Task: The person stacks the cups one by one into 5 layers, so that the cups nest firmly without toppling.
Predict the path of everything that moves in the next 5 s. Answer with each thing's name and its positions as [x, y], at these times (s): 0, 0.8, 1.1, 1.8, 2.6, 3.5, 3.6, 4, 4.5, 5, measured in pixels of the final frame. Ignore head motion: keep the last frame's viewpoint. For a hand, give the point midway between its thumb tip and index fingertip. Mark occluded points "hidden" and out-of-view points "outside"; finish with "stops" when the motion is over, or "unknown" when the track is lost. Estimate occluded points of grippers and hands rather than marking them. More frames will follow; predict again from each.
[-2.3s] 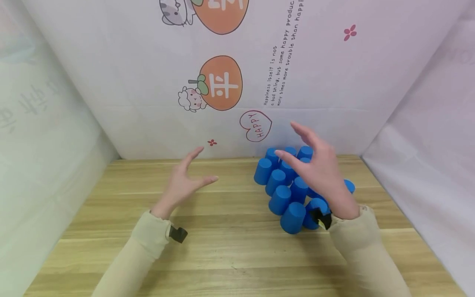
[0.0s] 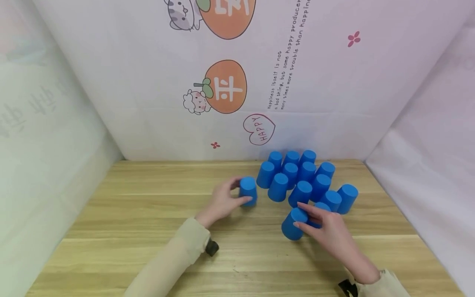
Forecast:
blue plastic cup: [248, 191] [163, 183] [151, 188] stops
blue plastic cup: [295, 224] [293, 222] [292, 223] [208, 202] [169, 189] stops
left hand: [254, 188] [165, 180] [154, 184] [151, 186] [152, 186] [145, 173] [147, 169] [171, 165] [213, 177] [246, 192]
right hand: [301, 214] [301, 217] [298, 218] [212, 196] [174, 184] [195, 159] [201, 155] [235, 151] [283, 160] [321, 175]

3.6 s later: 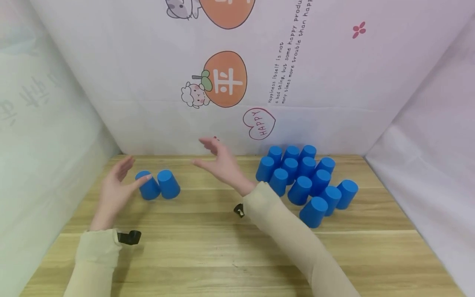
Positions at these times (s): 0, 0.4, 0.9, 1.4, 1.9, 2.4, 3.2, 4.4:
blue plastic cup: [313, 212] [313, 212] [313, 212] [313, 212] [313, 212] [313, 212] [315, 212] [278, 201]
left hand: [145, 165] [169, 161] [212, 173] [246, 189] [287, 203] [314, 211] [324, 208] [286, 196]
right hand: [200, 151] [235, 147] [284, 156] [322, 171] [339, 184] [336, 192] stops

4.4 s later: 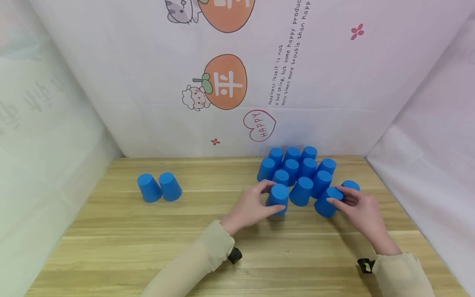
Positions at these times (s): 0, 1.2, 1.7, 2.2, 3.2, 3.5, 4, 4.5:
blue plastic cup: [278, 200] [197, 168] [189, 178] [188, 183] stops
blue plastic cup: [329, 202] [328, 202] [328, 202] [327, 202] [335, 175] [313, 167] [251, 178] [216, 184]
left hand: [287, 197] [202, 166] [193, 174] [193, 178] stops
right hand: [337, 194] [338, 194] [338, 194] [337, 194] [349, 169] [327, 162] [259, 170] [218, 176]

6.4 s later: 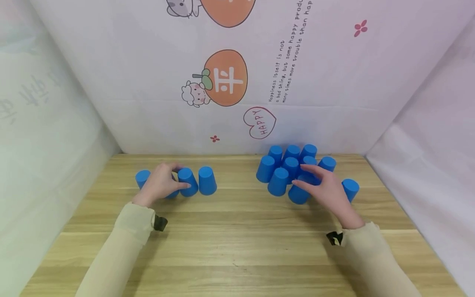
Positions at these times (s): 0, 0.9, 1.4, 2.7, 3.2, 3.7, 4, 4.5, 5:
blue plastic cup: [300, 191] [300, 191] [290, 192] [230, 177] [225, 179] stops
left hand: [192, 177] [192, 178] [194, 174] [193, 174] [193, 174] [194, 173] [197, 167] [222, 169] [251, 180]
right hand: [302, 174] [307, 183] [297, 185] [235, 170] [228, 172] [228, 173] [234, 168] [262, 159] [303, 160]

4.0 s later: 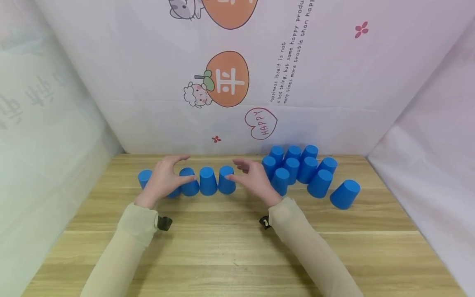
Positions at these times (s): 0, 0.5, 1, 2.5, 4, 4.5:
blue plastic cup: [280, 181] [280, 181] [280, 181] [281, 182] [228, 159] [179, 156]
left hand: [198, 167] [223, 169] [252, 180] [288, 176] [233, 156] [182, 153]
right hand: [235, 168] [264, 159] [304, 160] [356, 183] stops

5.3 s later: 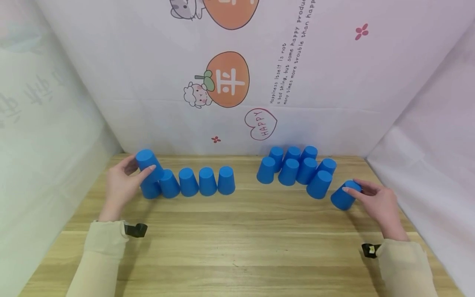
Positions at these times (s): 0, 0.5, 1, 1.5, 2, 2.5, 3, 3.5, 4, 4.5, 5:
blue plastic cup: [346, 195] [338, 195] [285, 177] [228, 175] [216, 163] stops
left hand: [149, 160] [149, 160] [149, 160] [149, 160] [149, 160] [150, 160] [144, 150] [185, 156] [226, 176] [262, 184] [273, 181]
right hand: [355, 184] [345, 185] [292, 167] [231, 164] [217, 155] [217, 154] [222, 153] [253, 158] [282, 168] [316, 168] [329, 175]

